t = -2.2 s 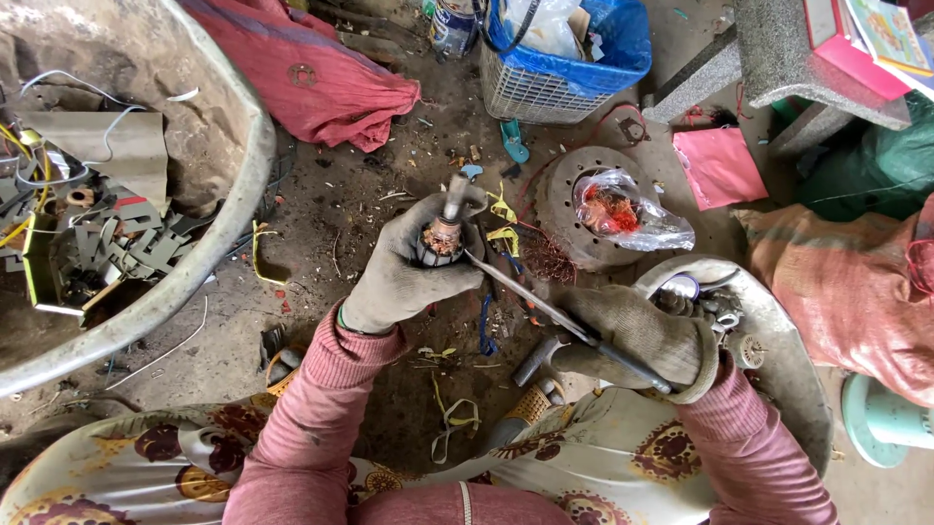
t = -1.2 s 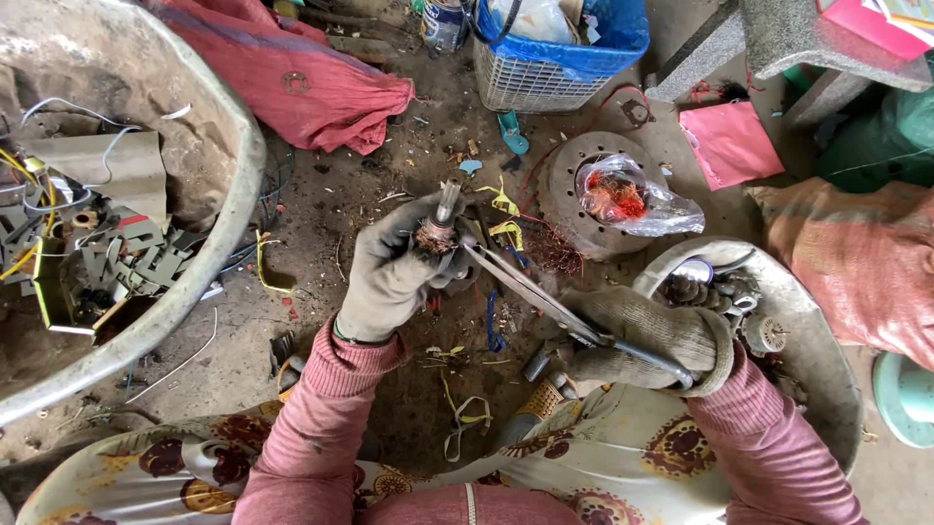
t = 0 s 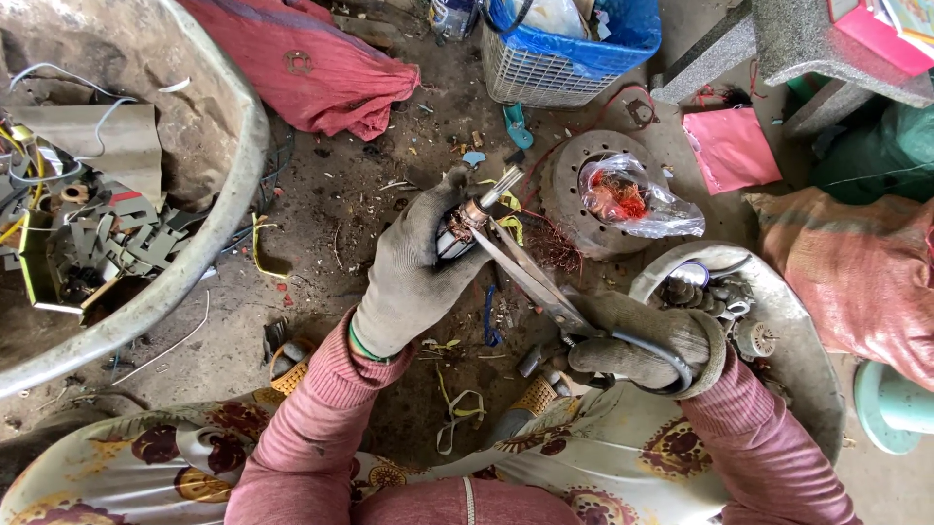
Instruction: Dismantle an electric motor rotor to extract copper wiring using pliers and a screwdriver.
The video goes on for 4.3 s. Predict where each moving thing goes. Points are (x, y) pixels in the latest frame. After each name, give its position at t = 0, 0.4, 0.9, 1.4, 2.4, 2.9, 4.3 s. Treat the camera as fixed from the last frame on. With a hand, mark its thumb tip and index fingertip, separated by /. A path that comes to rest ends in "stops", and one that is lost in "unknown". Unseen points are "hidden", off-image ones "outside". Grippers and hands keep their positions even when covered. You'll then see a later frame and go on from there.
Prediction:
large metal scissors with black handles: (572, 318) (574, 317) (567, 323) (564, 320) (593, 309) (580, 330) (559, 329)
left hand: (487, 245)/(458, 178) (479, 247)/(453, 175) (473, 248)/(453, 179) (474, 251)/(463, 192) (463, 255)/(465, 177) (410, 207)/(484, 210) (437, 220)/(427, 174)
right hand: (577, 361)/(547, 325) (570, 363)/(538, 335) (547, 352)/(553, 333) (539, 336)/(560, 316) (579, 358)/(558, 327) (566, 373)/(561, 343) (528, 341)/(551, 323)

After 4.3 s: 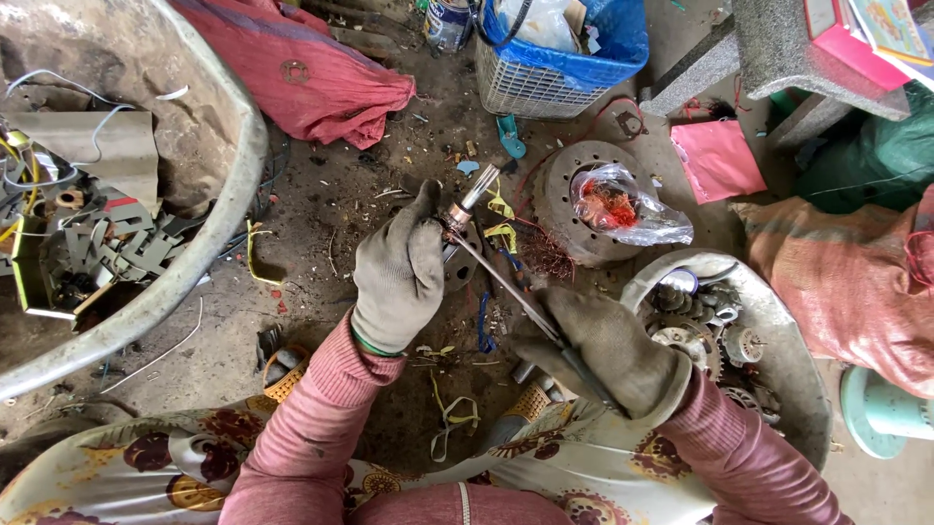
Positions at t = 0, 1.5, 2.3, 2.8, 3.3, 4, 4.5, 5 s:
motor rotor with copper windings: (452, 225) (465, 228) (446, 230) (426, 251) (449, 259) (455, 264) (470, 262) (415, 239)
large metal scissors with black handles: (552, 332) (578, 316) (592, 312) (563, 341) (573, 342) (569, 341) (556, 309) (593, 318)
left hand: (430, 226)/(421, 182) (466, 254)/(455, 184) (462, 278)/(453, 182) (438, 295)/(460, 209) (448, 304)/(487, 230) (475, 306)/(485, 244) (486, 317)/(503, 268) (458, 285)/(456, 218)
right hand: (521, 345)/(543, 327) (562, 354)/(549, 302) (550, 340)/(542, 289) (559, 383)/(542, 351) (570, 385)/(540, 332) (560, 377)/(544, 335) (547, 321)/(568, 290) (557, 344)/(566, 321)

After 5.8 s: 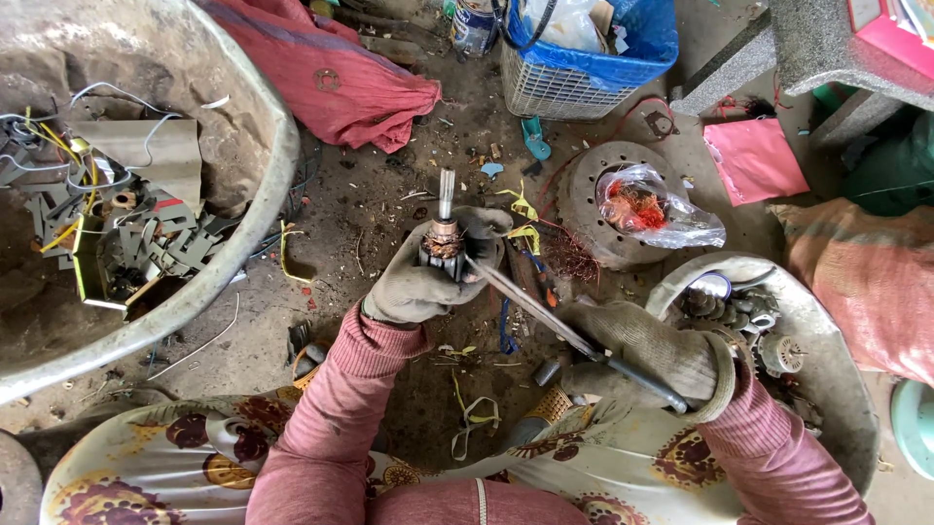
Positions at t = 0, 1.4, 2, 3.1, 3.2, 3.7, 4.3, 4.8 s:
motor rotor with copper windings: (444, 239) (471, 251) (479, 271) (476, 254) (477, 250) (473, 294) (418, 233) (430, 233)
large metal scissors with black handles: (581, 343) (580, 322) (579, 329) (578, 333) (580, 331) (581, 351) (583, 344) (538, 342)
left hand: (454, 296)/(496, 230) (482, 300)/(498, 250) (466, 322)/(515, 278) (478, 309)/(485, 269) (486, 297)/(495, 247) (473, 346)/(504, 300) (465, 276)/(453, 192) (472, 271)/(467, 191)
right hand: (569, 379)/(550, 343) (578, 329)/(592, 301) (548, 345)/(564, 318) (552, 364)/(549, 328) (553, 362)/(546, 319) (560, 367)/(571, 341) (570, 376)/(551, 349) (561, 375)/(511, 368)

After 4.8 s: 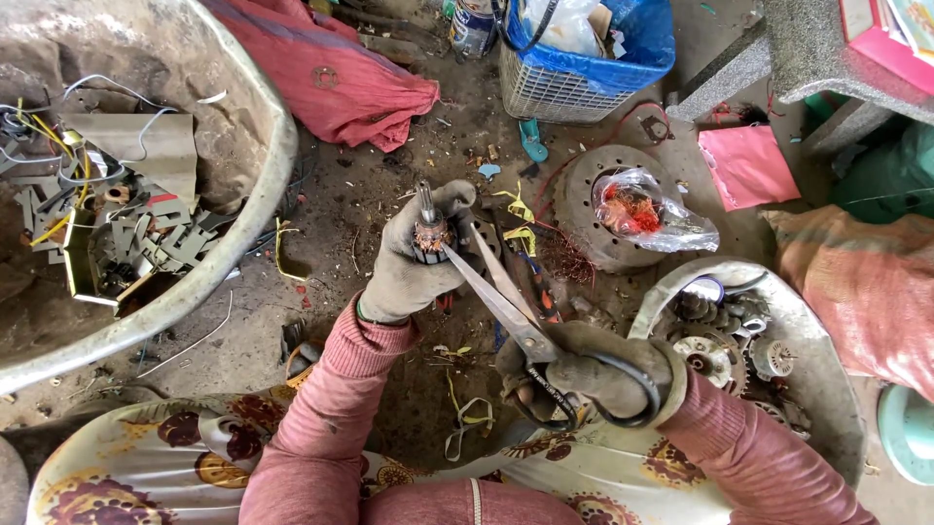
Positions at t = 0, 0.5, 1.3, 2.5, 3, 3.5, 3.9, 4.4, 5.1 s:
motor rotor with copper windings: (430, 235) (414, 207) (438, 206) (437, 222) (448, 226) (464, 248) (452, 234) (457, 237) (462, 240)
large metal scissors with black handles: (537, 344) (595, 323) (559, 338) (542, 345) (541, 350) (579, 302) (537, 342) (542, 344) (549, 348)
left hand: (472, 273)/(467, 193) (363, 188)/(434, 167) (403, 198)/(417, 145) (396, 205)/(450, 217) (412, 206)/(447, 175) (425, 213)/(469, 217) (406, 210)/(463, 198) (412, 208)/(461, 200) (416, 209)/(460, 220)
right hand: (560, 378)/(509, 370) (592, 344)/(603, 337) (543, 374)/(543, 348) (539, 381)/(528, 369) (532, 387)/(525, 369) (597, 314)/(560, 304) (539, 386)/(513, 356) (542, 388)/(519, 364) (543, 386)/(531, 357)

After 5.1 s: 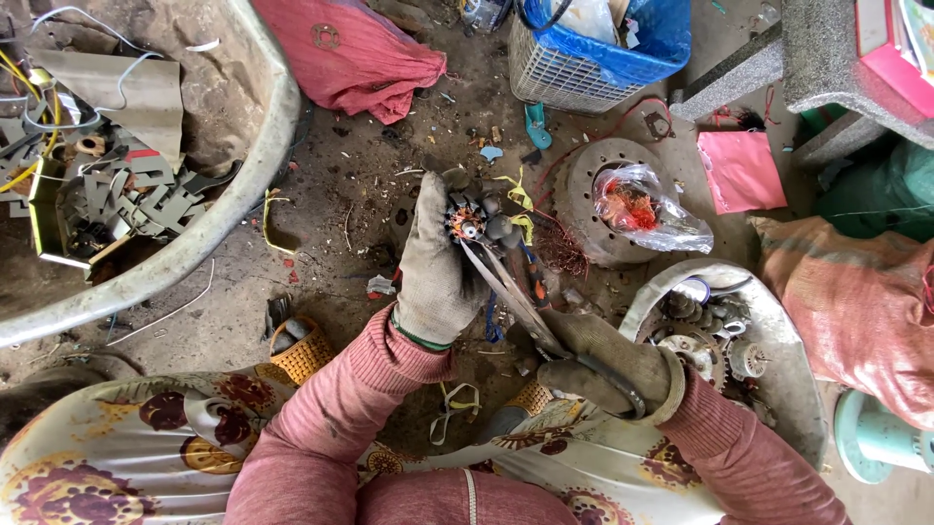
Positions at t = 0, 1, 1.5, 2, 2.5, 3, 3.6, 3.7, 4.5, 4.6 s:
motor rotor with copper windings: (467, 222) (475, 185) (532, 235) (559, 241) (507, 230) (454, 220) (464, 228) (465, 232) (468, 231) (476, 234)
large metal scissors with black handles: (547, 338) (612, 298) (620, 273) (640, 226) (617, 243) (559, 324) (569, 336) (569, 335) (570, 328) (572, 302)
left hand: (420, 185)/(467, 200) (467, 210)/(451, 139) (537, 272)/(507, 182) (474, 261)/(492, 187) (527, 260)/(522, 191) (493, 246)/(484, 201) (494, 249)/(488, 210) (493, 253)/(492, 213) (497, 241)/(493, 199) (492, 248)/(488, 202)
right hand: (540, 377)/(527, 347) (570, 342)/(545, 305) (575, 277)/(598, 251) (592, 273)/(597, 274) (613, 244)/(586, 240) (578, 367)/(537, 342) (566, 367)/(537, 331) (555, 370)/(547, 345) (564, 363)/(540, 348) (586, 321)/(595, 296)

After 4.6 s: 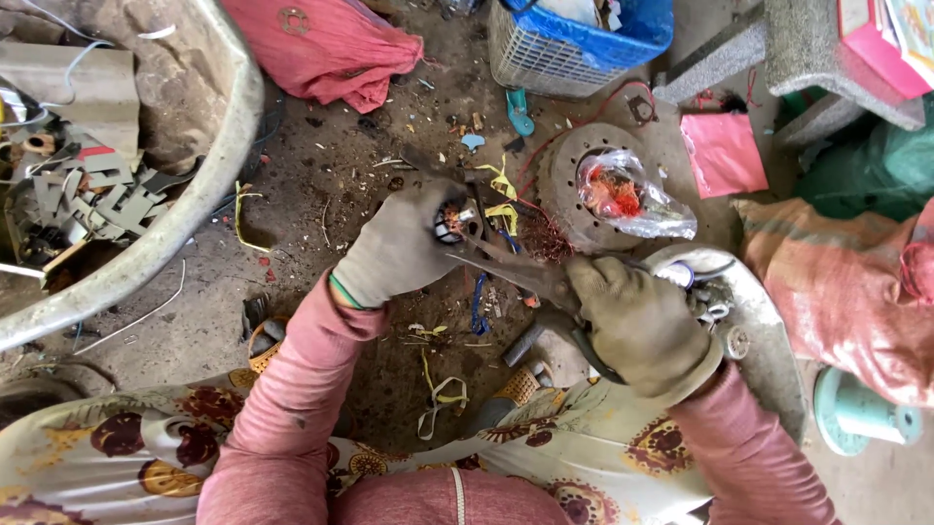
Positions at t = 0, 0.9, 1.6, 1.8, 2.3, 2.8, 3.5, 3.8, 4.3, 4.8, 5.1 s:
motor rotor with copper windings: (452, 222) (483, 264) (450, 216) (453, 222) (451, 226) (449, 216) (445, 220) (488, 262) (436, 206) (435, 214) (427, 216)
large metal scissors with black handles: (555, 287) (553, 305) (564, 321) (564, 322) (560, 307) (550, 295) (548, 311) (564, 295) (561, 320) (537, 336) (535, 324)
left hand: (471, 236)/(463, 188) (508, 309)/(527, 289) (486, 248)/(483, 188) (491, 251)/(485, 199) (471, 231)/(466, 180) (478, 236)/(470, 172) (472, 229)/(463, 183) (512, 300)/(521, 247) (477, 250)/(451, 146) (489, 225)/(464, 177) (485, 216)/(448, 178)
right hand: (570, 306)/(578, 280) (585, 339)/(531, 341) (593, 369)/(538, 337) (591, 370)/(541, 319) (542, 348)/(547, 309) (534, 346)/(550, 328) (535, 330)/(546, 316) (599, 346)/(546, 337) (576, 366)/(527, 333) (560, 377)/(511, 345) (559, 357)/(503, 343)

